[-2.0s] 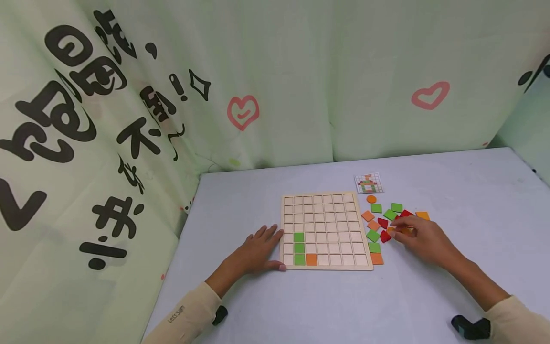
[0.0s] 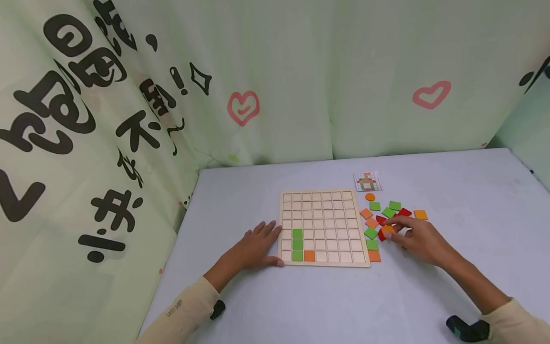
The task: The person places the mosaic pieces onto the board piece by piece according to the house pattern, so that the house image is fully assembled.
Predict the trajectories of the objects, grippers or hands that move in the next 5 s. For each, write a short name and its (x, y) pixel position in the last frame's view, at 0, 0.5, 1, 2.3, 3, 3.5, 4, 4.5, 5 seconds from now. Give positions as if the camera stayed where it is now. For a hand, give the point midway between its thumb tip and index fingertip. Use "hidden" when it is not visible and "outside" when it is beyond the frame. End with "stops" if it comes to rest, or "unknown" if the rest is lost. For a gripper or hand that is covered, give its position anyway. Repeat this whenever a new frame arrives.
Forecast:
orange square tile: (388, 230) (374, 234) (363, 240) (332, 253) (322, 255) stops
right hand: (388, 231) (378, 235) (367, 240) (338, 253) (329, 255) (328, 256) (328, 255) (329, 254) (354, 236)

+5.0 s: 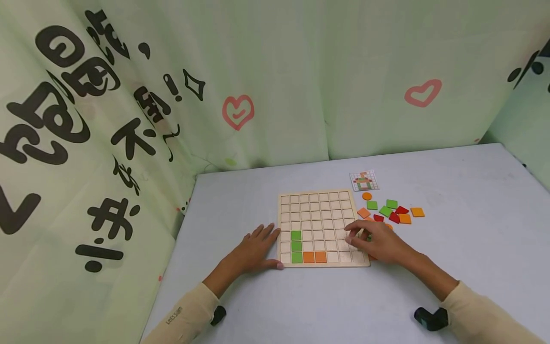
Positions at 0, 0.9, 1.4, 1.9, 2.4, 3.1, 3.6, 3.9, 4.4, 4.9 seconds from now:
right hand: (352, 236) (407, 217) (410, 218) (406, 218) (407, 219) (401, 223) (401, 226) (402, 227) (397, 226) (376, 240)

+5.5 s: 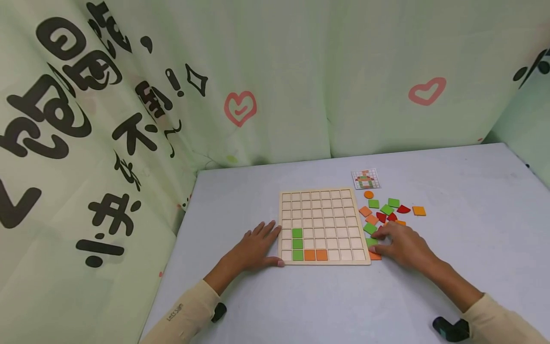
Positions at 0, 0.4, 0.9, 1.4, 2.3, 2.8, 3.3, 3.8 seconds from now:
green square tile: (372, 242) (372, 242) (376, 239) (368, 236) (341, 251) (335, 254) stops
right hand: (375, 243) (375, 244) (376, 238) (372, 236) (348, 251) (342, 254) stops

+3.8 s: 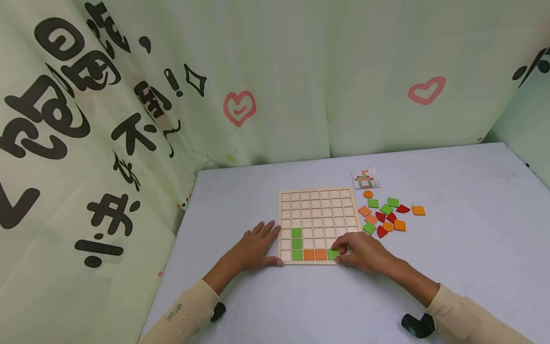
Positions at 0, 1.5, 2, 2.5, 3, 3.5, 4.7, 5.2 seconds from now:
green square tile: (369, 228) (369, 228) (369, 227) (369, 228) (372, 228) (363, 233) (340, 243) (334, 244)
right hand: (339, 254) (376, 227) (373, 226) (372, 226) (373, 227) (368, 231) (346, 241) (340, 242)

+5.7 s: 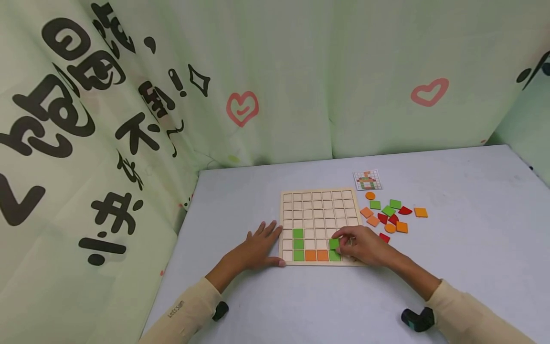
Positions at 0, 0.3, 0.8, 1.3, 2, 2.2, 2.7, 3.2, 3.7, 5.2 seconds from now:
green square tile: (376, 204) (376, 204) (376, 204) (376, 204) (376, 204) (375, 204) (374, 204) (374, 203) (375, 203) (361, 211)
right hand: (340, 243) (338, 241) (339, 242) (339, 242) (346, 229) (358, 215) (376, 202) (379, 202) (378, 204) (364, 211)

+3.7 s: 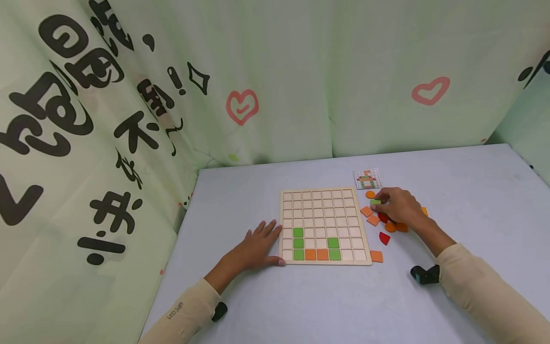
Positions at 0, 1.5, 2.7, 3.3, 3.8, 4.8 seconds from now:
green square tile: (376, 202) (361, 210) (340, 228) (335, 230) stops
right hand: (378, 203) (364, 210) (347, 227) (344, 229) (340, 230) (338, 230)

